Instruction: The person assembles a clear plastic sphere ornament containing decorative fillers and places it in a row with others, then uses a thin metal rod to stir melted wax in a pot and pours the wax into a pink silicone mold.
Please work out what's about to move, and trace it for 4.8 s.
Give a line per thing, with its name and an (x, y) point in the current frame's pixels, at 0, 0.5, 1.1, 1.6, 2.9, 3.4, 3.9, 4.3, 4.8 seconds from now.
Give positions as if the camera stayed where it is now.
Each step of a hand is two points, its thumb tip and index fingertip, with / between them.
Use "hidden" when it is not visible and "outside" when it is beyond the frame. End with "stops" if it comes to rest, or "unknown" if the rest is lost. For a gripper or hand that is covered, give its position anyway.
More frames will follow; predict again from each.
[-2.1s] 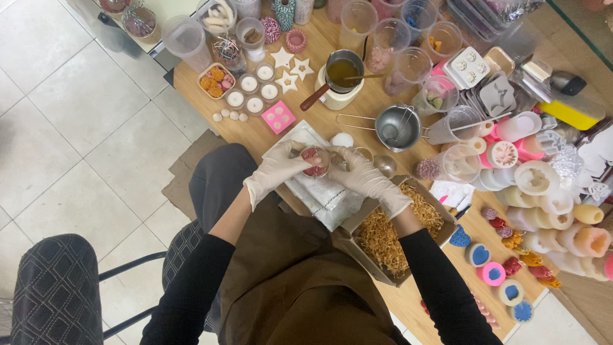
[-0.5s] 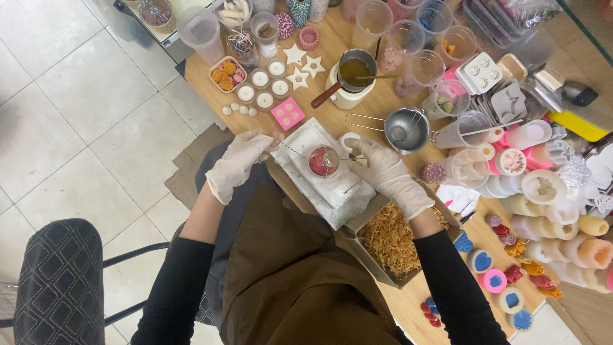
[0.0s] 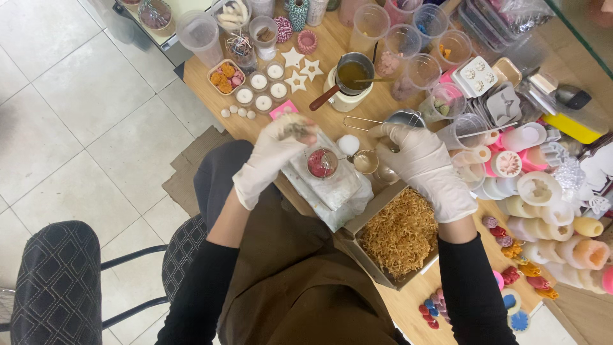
left hand: (303, 146)/(309, 125) (349, 173)/(347, 162) (334, 169)/(335, 163) (324, 153)/(316, 153) (313, 181)/(305, 177) (287, 187)/(285, 186) (285, 193)/(285, 192) (307, 188)/(295, 158) (327, 180)/(307, 155)
right hand: (380, 148)/(375, 134) (354, 160)/(350, 150) (346, 152)/(340, 149) (348, 148)/(345, 147) (352, 159)/(348, 158) (360, 154)/(356, 152) (360, 161)/(356, 159) (350, 162)/(342, 144) (339, 172)/(342, 156)

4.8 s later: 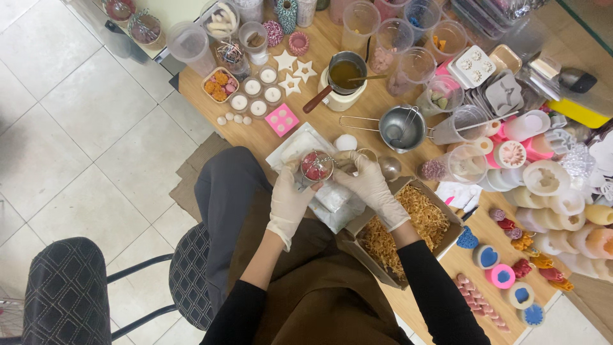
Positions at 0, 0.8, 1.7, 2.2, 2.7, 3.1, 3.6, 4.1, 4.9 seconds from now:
left hand: (321, 185)/(300, 160) (310, 176)/(303, 170) (305, 181)/(300, 172) (307, 187)/(301, 179) (323, 186)/(301, 163) (319, 185)/(295, 169) (312, 188)/(295, 181) (301, 182)/(294, 172) (309, 164)/(312, 163)
right hand: (333, 175)/(336, 159) (337, 157)/(334, 153) (336, 155)/(334, 154) (338, 156)/(336, 152) (333, 178)/(328, 158) (332, 178)/(330, 160) (336, 170)/(330, 153) (339, 166)/(334, 156) (333, 156)/(327, 153)

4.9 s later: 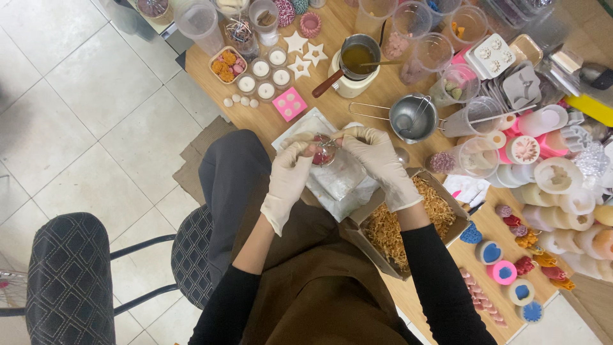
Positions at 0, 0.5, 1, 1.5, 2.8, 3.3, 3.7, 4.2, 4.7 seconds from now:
left hand: (315, 148)/(319, 148) (322, 145)/(323, 137) (322, 146)/(325, 140) (331, 148)/(331, 144) (325, 147)/(326, 141) (327, 146)/(328, 142) (325, 145)/(324, 140) (323, 152)/(325, 147) (321, 151)/(322, 144)
right hand: (341, 141)/(335, 138) (339, 142)/(334, 135) (340, 140)/(339, 133) (342, 139)/(337, 128) (339, 145)/(338, 144) (343, 137)/(343, 138) (337, 147)/(336, 144) (337, 150)/(330, 142) (332, 148)/(325, 147)

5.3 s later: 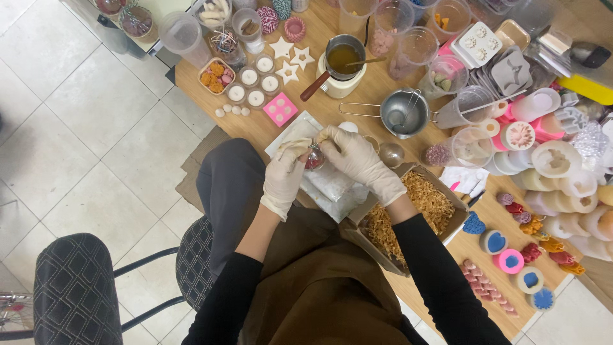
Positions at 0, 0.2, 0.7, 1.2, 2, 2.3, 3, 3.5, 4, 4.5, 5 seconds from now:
clear sphere ornament with red filler and twine: (312, 157) (311, 155) (312, 154) (315, 156) (315, 154) (314, 156) (311, 156) (315, 157) (316, 156) (313, 154) (254, 134)
left hand: (308, 155)/(306, 150) (304, 154)/(302, 149) (304, 160)/(300, 149) (298, 160)/(295, 155) (323, 185)/(302, 162) (323, 175)/(292, 133) (323, 178)/(297, 135) (322, 176)/(309, 148) (323, 175)/(313, 148) (322, 175)/(297, 137) (272, 148)/(233, 120)
right hand: (324, 145)/(323, 143) (327, 144)/(329, 139) (331, 146)/(331, 138) (341, 151)/(337, 135) (349, 156)/(344, 141) (339, 160)/(328, 138) (338, 155)/(322, 139) (337, 160)/(336, 139) (336, 161)/(331, 145) (341, 155)/(339, 135) (328, 110)/(322, 84)

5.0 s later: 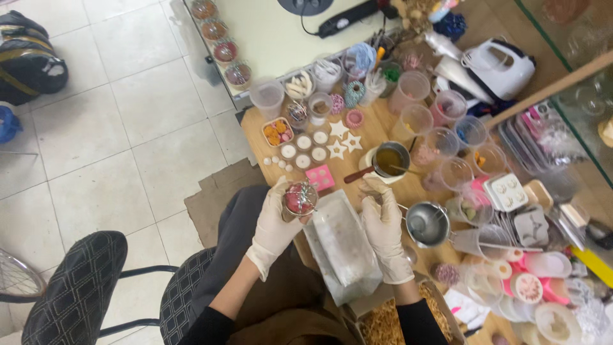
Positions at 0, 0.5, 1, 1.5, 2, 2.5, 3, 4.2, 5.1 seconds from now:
clear sphere ornament with red filler and twine: (300, 198) (219, 99) (181, 31) outside outside outside outside outside outside
left hand: (308, 215)/(287, 180) (233, 115)/(199, 87) (195, 43)/(166, 20) (187, 5)/outside outside (184, 4)/outside outside outside outside
right hand: (367, 202)/(369, 180) (289, 89)/(286, 75) (286, 52)/(280, 43) (280, 45)/(281, 42) (278, 41)/(278, 37) (278, 40)/(280, 39) (275, 38)/(282, 44) (275, 37)/(277, 41) (271, 42)/(275, 31)

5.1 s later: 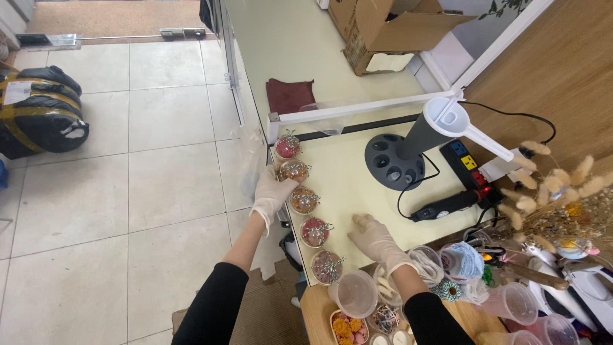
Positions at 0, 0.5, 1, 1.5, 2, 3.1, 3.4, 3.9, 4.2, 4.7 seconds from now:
clear sphere ornament with orange filler and twine: (293, 172) (308, 242) outside outside outside outside outside outside outside (276, 199)
left hand: (303, 176)/(286, 164) (311, 262)/(296, 221) outside outside outside outside outside outside outside (269, 202)/(266, 192)
right hand: (350, 232)/(354, 215) (358, 302)/(365, 249) outside outside outside outside outside outside outside (365, 224)/(364, 213)

